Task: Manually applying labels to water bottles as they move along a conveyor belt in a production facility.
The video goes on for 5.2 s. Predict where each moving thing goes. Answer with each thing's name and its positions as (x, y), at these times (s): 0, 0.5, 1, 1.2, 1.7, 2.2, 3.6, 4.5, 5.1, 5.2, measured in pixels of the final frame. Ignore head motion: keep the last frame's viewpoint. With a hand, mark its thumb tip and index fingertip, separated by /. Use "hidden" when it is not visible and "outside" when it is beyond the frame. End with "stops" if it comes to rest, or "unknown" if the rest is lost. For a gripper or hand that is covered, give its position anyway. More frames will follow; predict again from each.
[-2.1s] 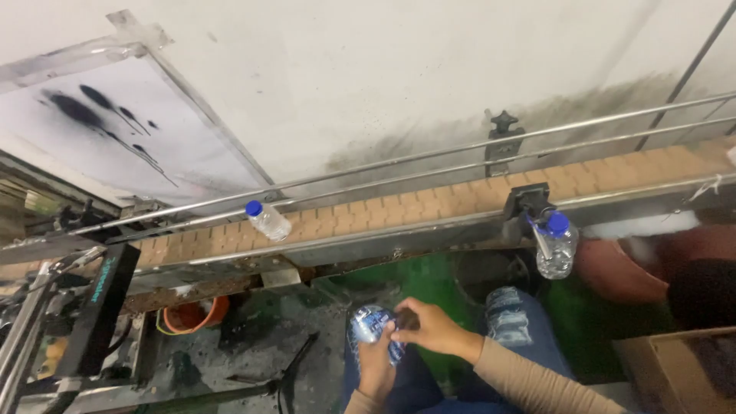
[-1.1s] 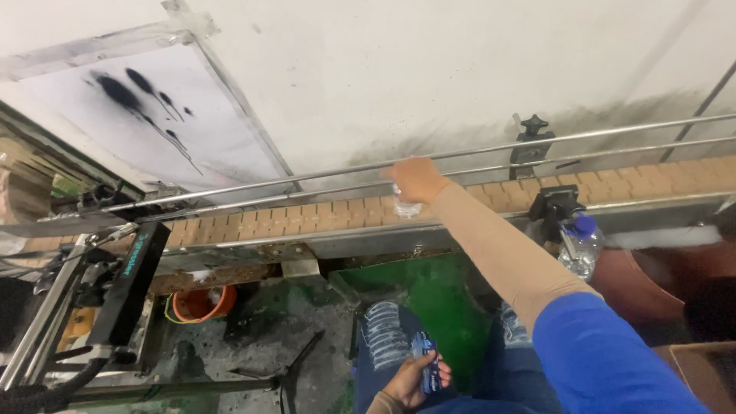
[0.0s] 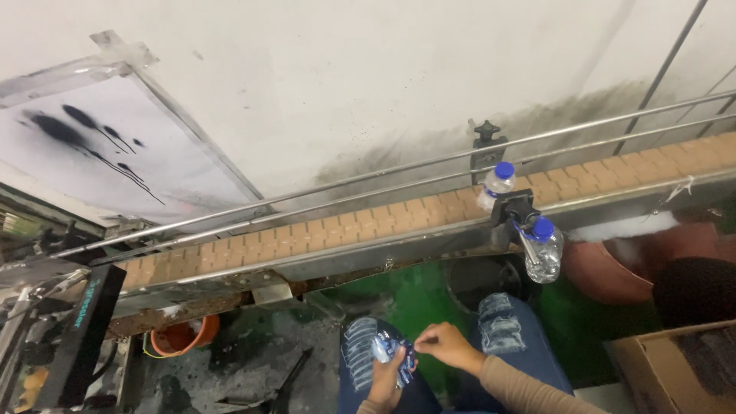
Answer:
stack of blue labels: (396, 354) (399, 355) (428, 378) (417, 366) (414, 359) stops
blue sleeve label: hidden hidden (493, 164) (488, 180) (493, 175) (493, 178) (481, 180) (484, 160) (392, 204) (407, 209)
left hand: (405, 347)/(403, 343) (406, 345)/(413, 344) (443, 382)/(444, 391) (432, 366)/(432, 365) (425, 365)/(430, 372) (427, 362)/(423, 361) (421, 354)/(418, 350) stops
right hand: (414, 347)/(413, 347) (407, 342)/(406, 349) (466, 170)/(471, 161) (463, 198)/(467, 180) (465, 192)/(469, 174) (464, 192)/(469, 175) (466, 192)/(471, 175) (471, 168)/(470, 165) (404, 196)/(398, 175) (426, 193)/(409, 185)

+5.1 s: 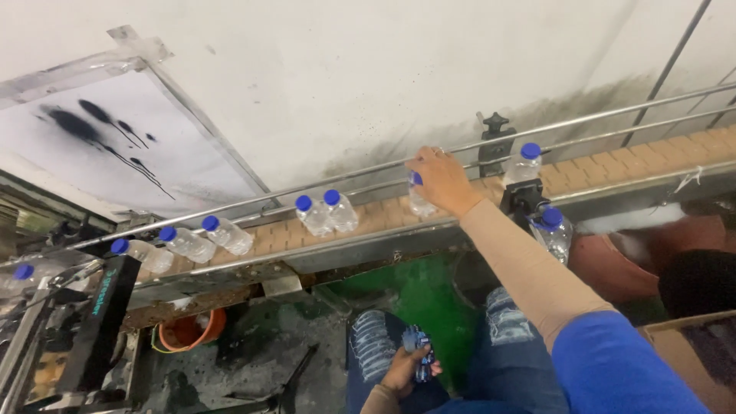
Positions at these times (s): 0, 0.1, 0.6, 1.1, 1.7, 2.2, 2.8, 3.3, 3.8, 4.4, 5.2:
stack of blue labels: (417, 351) (418, 349) (417, 346) (399, 340) (404, 348) (408, 344) (394, 342) (405, 347) (409, 342) stops
clear water bottle with blue cap: hidden hidden (200, 219) (200, 219) (200, 219) (200, 219) (200, 219) (200, 219) (200, 219) (200, 219) (601, 155)
blue sleeve label: (415, 178) (427, 187) (657, 129) (657, 129) (657, 129) (657, 129) hidden hidden hidden hidden hidden
blue sleeve label: hidden hidden hidden hidden (406, 177) (466, 192) (545, 177) (545, 177) (545, 177) hidden hidden
blue sleeve label: hidden hidden hidden hidden hidden hidden hidden (384, 205) (426, 187) (504, 175) (592, 168)
left hand: (431, 347)/(428, 349) (431, 346)/(429, 346) (430, 342)/(427, 341) (405, 329)/(408, 324) (409, 340)/(414, 329) (420, 342)/(422, 332) (400, 331)/(403, 329) (410, 343)/(414, 327) (421, 342)/(423, 337) stops
right hand: (413, 188)/(408, 168) (436, 185)/(418, 178) (447, 210)/(433, 196) (406, 335)/(411, 335) (403, 186)/(406, 186) (465, 196)/(469, 187) (407, 338)/(408, 332) (383, 212)/(378, 210) (433, 187)/(428, 182) (500, 183)/(507, 169) (578, 170)/(595, 157)

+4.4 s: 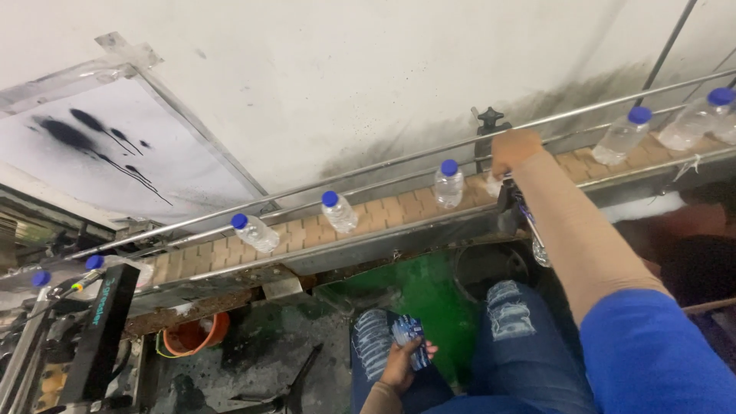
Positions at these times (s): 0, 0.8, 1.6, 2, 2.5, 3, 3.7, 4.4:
stack of blue labels: (411, 339) (411, 340) (405, 326) (415, 344) (421, 357) (387, 338) (392, 338) (405, 333)
clear water bottle with blue cap: (497, 178) (585, 166) (443, 314) (438, 313) (429, 307) (420, 303) (418, 299) (435, 195)
blue sleeve label: (501, 170) (592, 159) (465, 292) (449, 292) (433, 281) (427, 284) (429, 284) (435, 199)
left hand: (421, 337)/(423, 338) (422, 338)/(425, 341) (407, 330)/(424, 313) (412, 330)/(441, 324) (406, 329)/(441, 323) (421, 335)/(394, 320) (424, 331)/(371, 328) (413, 330)/(421, 315)
right hand: (498, 179)/(504, 164) (577, 163)/(594, 148) (462, 319)/(434, 293) (440, 304)/(425, 282) (425, 299)/(410, 247) (419, 306)/(433, 239) (405, 297)/(424, 264) (421, 194)/(447, 161)

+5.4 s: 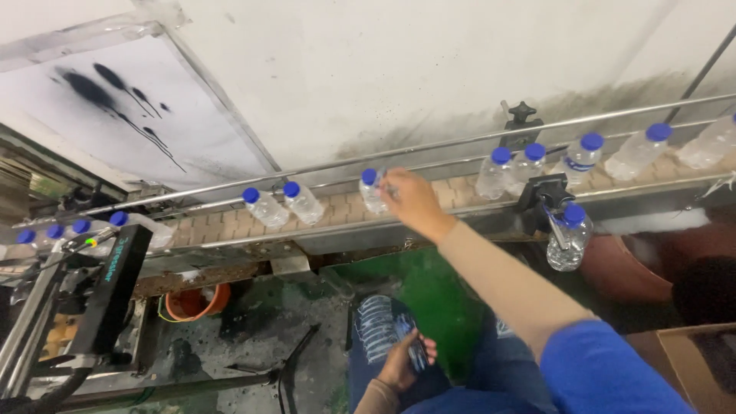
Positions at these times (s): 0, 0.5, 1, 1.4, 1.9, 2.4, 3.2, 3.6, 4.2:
stack of blue labels: (411, 343) (416, 339) (395, 330) (396, 331) (399, 331) (403, 332) (394, 333) (405, 335) (410, 334)
blue sleeve label: (382, 184) (425, 194) (619, 155) (619, 155) (619, 155) (619, 155) hidden hidden hidden
blue sleeve label: hidden hidden hidden (410, 265) (459, 161) (506, 167) (625, 145) stops
blue sleeve label: hidden hidden hidden hidden hidden hidden hidden (407, 184) (457, 179)
left hand: (417, 329)/(424, 338) (423, 339)/(432, 330) (408, 325)/(403, 313) (405, 322)/(404, 321) (409, 322)/(412, 325) (409, 319)/(415, 321) (398, 321)/(402, 318) (413, 324)/(421, 333) (415, 335)/(421, 322)
right hand: (378, 192)/(377, 194) (429, 194)/(432, 190) (406, 331)/(404, 308) (409, 277)/(409, 275) (466, 179)/(468, 179) (516, 173)/(507, 163) (407, 324)/(410, 326) (409, 195)/(407, 201) (462, 186)/(451, 160)

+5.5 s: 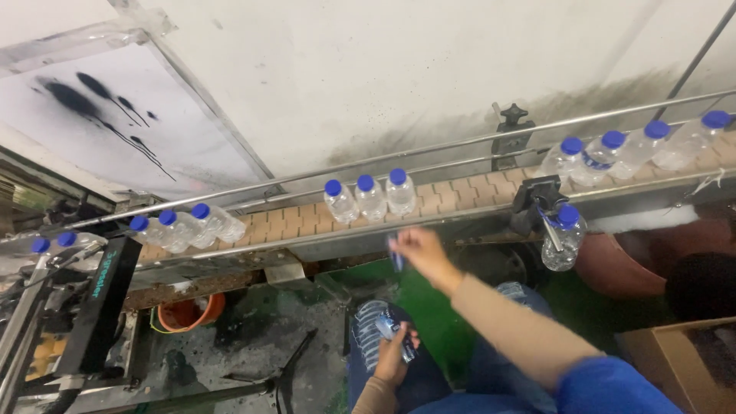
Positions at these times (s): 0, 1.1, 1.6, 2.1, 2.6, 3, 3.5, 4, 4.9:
blue sleeve label: (396, 253) (565, 165) (565, 165) (565, 165) (565, 165) (565, 165) hidden hidden hidden
blue sleeve label: hidden hidden hidden (372, 185) (413, 174) (461, 178) (730, 138) stops
right hand: (392, 244)/(397, 252) (425, 252)/(421, 237) (406, 324)/(410, 329) (382, 197)/(385, 203) (416, 174)/(433, 180) (470, 176)/(456, 170) (436, 239)/(433, 216) (403, 321)/(401, 326) (496, 172)/(498, 145)

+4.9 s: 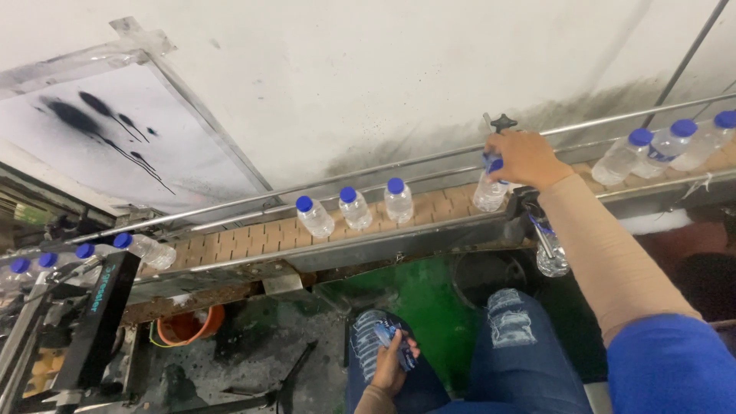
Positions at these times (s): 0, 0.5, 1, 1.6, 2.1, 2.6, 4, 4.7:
blue sleeve label: (492, 164) (557, 161) (683, 155) (683, 155) (683, 155) hidden hidden hidden
blue sleeve label: hidden hidden hidden (420, 269) (507, 168) hidden (707, 143) hidden
blue sleeve label: hidden hidden hidden hidden hidden hidden (446, 177) (499, 176)
left hand: (400, 330)/(407, 334) (401, 342)/(405, 326) (413, 340)/(405, 332) (402, 336)/(406, 331) (406, 334)/(413, 333) (412, 341)/(413, 339) (407, 335)/(408, 338) (413, 343)/(414, 337)
right hand: (487, 181)/(489, 154) (526, 177)/(541, 176) (412, 319)/(408, 282) (423, 261)/(418, 265) (505, 179)/(500, 154) (521, 157)/(539, 127) (455, 191)/(452, 177) (487, 201)/(488, 139)

